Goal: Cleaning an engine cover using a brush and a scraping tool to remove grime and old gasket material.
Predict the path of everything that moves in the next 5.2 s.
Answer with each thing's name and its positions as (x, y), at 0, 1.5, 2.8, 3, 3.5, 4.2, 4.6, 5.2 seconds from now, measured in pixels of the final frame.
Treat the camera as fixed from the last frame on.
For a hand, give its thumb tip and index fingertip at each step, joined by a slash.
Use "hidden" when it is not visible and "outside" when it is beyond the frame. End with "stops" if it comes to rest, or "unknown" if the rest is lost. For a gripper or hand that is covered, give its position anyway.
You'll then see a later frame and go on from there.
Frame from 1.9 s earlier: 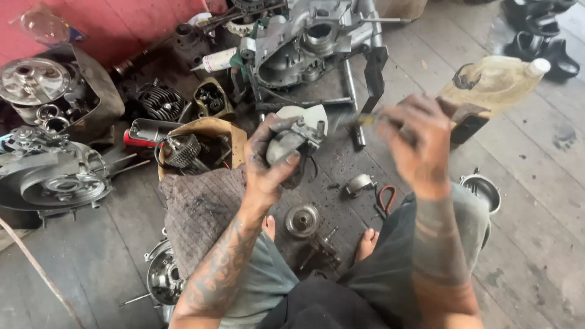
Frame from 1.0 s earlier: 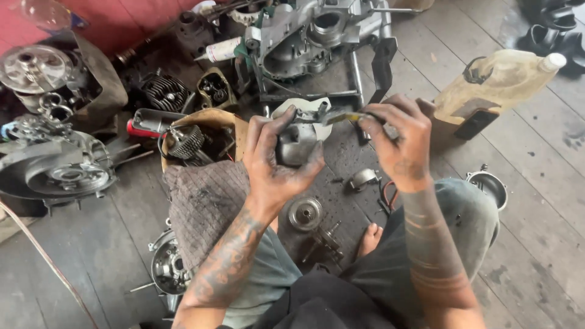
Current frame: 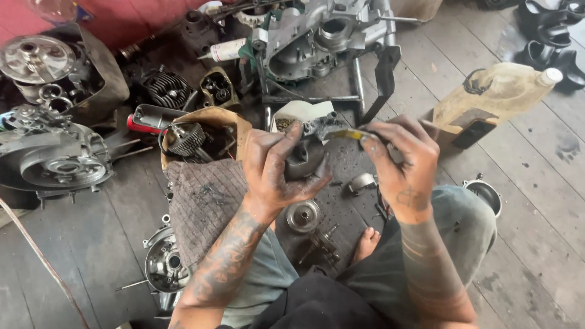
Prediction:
grey metal engine cover: (305, 152) (301, 136) (307, 154) (300, 152) (300, 156) (297, 146) (282, 139) (257, 124)
yellow-handled wire brush: (373, 137) (393, 123) (378, 149) (389, 138) (389, 133) (372, 148) (377, 146) (352, 160)
left hand: (323, 149)/(297, 126) (325, 144)/(309, 113) (317, 134)/(322, 116) (297, 130)/(310, 117) (300, 127)/(314, 119) (296, 129)/(302, 115) (268, 121)/(274, 106) (273, 125)/(241, 98)
right hand: (363, 133)/(361, 133) (384, 120)/(388, 121) (361, 146)/(362, 144) (384, 131)/(380, 134) (382, 129)/(377, 128) (367, 143)/(366, 146) (372, 141)/(368, 142) (344, 159)/(346, 154)

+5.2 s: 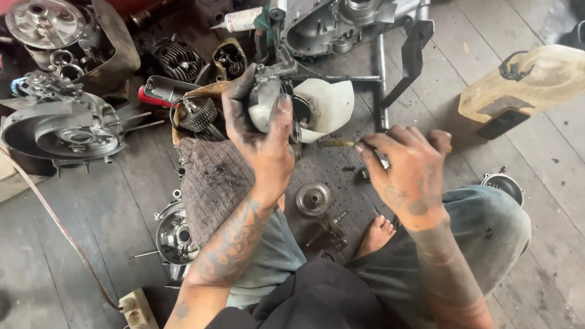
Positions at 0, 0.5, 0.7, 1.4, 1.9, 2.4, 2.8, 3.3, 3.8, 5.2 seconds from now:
grey metal engine cover: (269, 102) (268, 105) (263, 105) (264, 105) (273, 105) (309, 122) (324, 129) (328, 143) (325, 129) (295, 103)
yellow-handled wire brush: (370, 146) (362, 143) (360, 150) (355, 156) (368, 151) (383, 152) (397, 131) (411, 150) (433, 130) (343, 158)
left hand: (286, 105)/(252, 72) (280, 96)/(257, 77) (250, 94)/(238, 79) (234, 88)/(244, 89) (247, 77)/(270, 76) (281, 89)/(313, 86) (305, 100)/(324, 95) (322, 113)/(338, 109) (301, 88)/(343, 96) (273, 111)/(275, 90)
right hand: (361, 145)/(363, 139) (360, 135)/(361, 129) (351, 150)/(357, 146) (347, 153)/(352, 160) (366, 145)/(360, 152) (373, 152)/(370, 148) (388, 134)/(389, 126) (402, 150)/(408, 143) (427, 132)/(431, 123) (350, 165)/(333, 148)

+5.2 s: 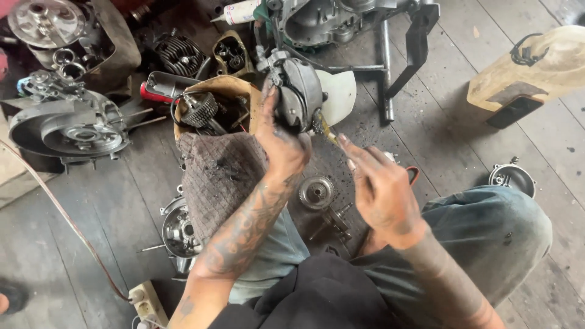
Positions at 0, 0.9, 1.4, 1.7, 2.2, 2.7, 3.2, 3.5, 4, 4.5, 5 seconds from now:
grey metal engine cover: (297, 91) (308, 83) (322, 77) (311, 79) (320, 95) (345, 117) (353, 120) (341, 114) (316, 96) (336, 104) (366, 136)
yellow-handled wire brush: (346, 149) (360, 121) (357, 144) (353, 132) (434, 125) (462, 110) (407, 147) (422, 143) (350, 151) (446, 121) (464, 142)
left hand: (274, 99)/(276, 78) (308, 95)/(294, 77) (305, 80)/(295, 55) (292, 77)/(285, 55) (295, 82)/(328, 72) (328, 96)/(358, 94) (339, 97)/(363, 100) (321, 100)/(336, 94) (298, 83)/(301, 73) (315, 95)/(340, 88) (344, 164)/(365, 111)
right hand: (353, 157)/(335, 138) (373, 136)/(354, 112) (362, 144)/(355, 124) (361, 144)/(350, 120) (433, 132)/(436, 119) (452, 110)/(461, 107) (399, 150)/(402, 141) (412, 143)/(415, 134) (357, 156)/(339, 141) (444, 135)/(443, 111) (460, 143)/(453, 131)

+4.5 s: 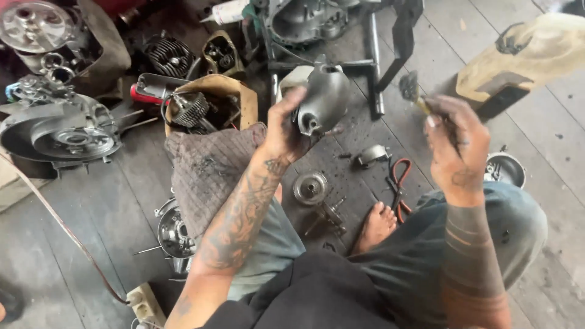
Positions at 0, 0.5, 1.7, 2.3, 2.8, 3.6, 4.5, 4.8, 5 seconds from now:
grey metal engine cover: (323, 100) (352, 130) (330, 129) (339, 139) (338, 138) (336, 132) (334, 137) (327, 141) (340, 154)
yellow-handled wire brush: (431, 111) (447, 132) (427, 111) (403, 126) (403, 131) (404, 132) (436, 111) (429, 108) (390, 134)
left hand: (300, 92)/(327, 83) (330, 159)/(351, 105) (336, 159)/(329, 119) (336, 168)/(342, 125) (336, 166)/(337, 118) (336, 165)/(344, 114) (334, 169)/(344, 117) (327, 177)/(339, 130) (335, 191)/(354, 130)
right hand: (429, 126)/(427, 102) (444, 132)/(436, 121) (401, 108)/(408, 108) (377, 129)/(384, 133) (382, 138)/(385, 136) (384, 135)/(387, 134) (423, 117)/(430, 110) (413, 110)/(417, 105) (377, 144)/(381, 134)

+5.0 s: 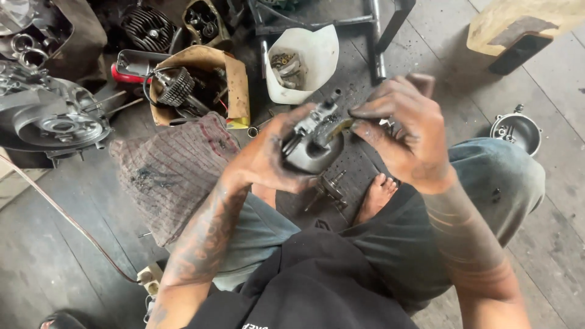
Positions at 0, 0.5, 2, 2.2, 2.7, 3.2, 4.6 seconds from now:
grey metal engine cover: (313, 143) (307, 117) (309, 134) (301, 136) (305, 137) (312, 134) (314, 124)
yellow-handled wire brush: (366, 117) (404, 68) (390, 81) (369, 97) (363, 105) (372, 91) (381, 92)
left hand: (309, 184)/(327, 114) (302, 160)/(313, 89) (306, 161)/(307, 115) (300, 161)/(302, 115) (307, 165)/(310, 125) (315, 166)/(326, 118) (333, 154)/(311, 106)
right hand: (352, 130)/(356, 118) (381, 70)/(388, 69) (370, 81)/(378, 81) (354, 104)/(361, 101) (343, 113)/(349, 112) (362, 98)/(371, 96) (367, 92)/(374, 92)

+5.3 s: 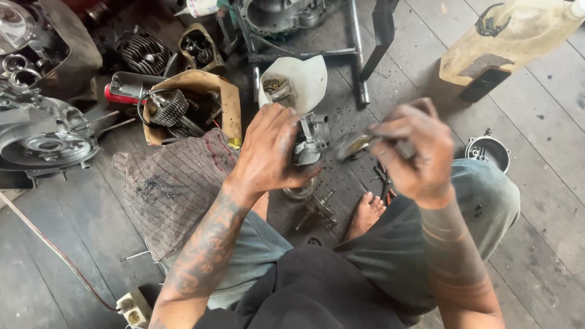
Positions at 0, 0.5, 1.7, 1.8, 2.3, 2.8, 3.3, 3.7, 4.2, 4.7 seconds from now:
grey metal engine cover: (309, 143) (313, 140) (314, 137) (314, 139) (320, 138) (324, 149) (324, 149) (326, 151) (314, 148) (324, 136)
yellow-handled wire brush: (379, 137) (395, 114) (370, 103) (387, 97) (374, 141) (404, 75) (403, 74) (376, 123) (438, 52) (366, 131)
left hand: (329, 159)/(306, 119) (325, 153)/(313, 114) (327, 162)/(313, 116) (327, 165)/(312, 118) (298, 166)/(320, 125) (301, 175)/(318, 134) (298, 175)/(317, 134) (300, 178)/(318, 135) (288, 156)/(309, 124) (292, 142)/(314, 110)
right hand: (370, 140)/(368, 134) (385, 119)/(390, 117) (358, 108)/(365, 110) (374, 103)/(378, 103) (347, 146)/(358, 145) (353, 112)/(367, 112) (360, 105)/(371, 107) (347, 128)/(374, 128) (422, 47)/(425, 42) (328, 146)/(335, 121)

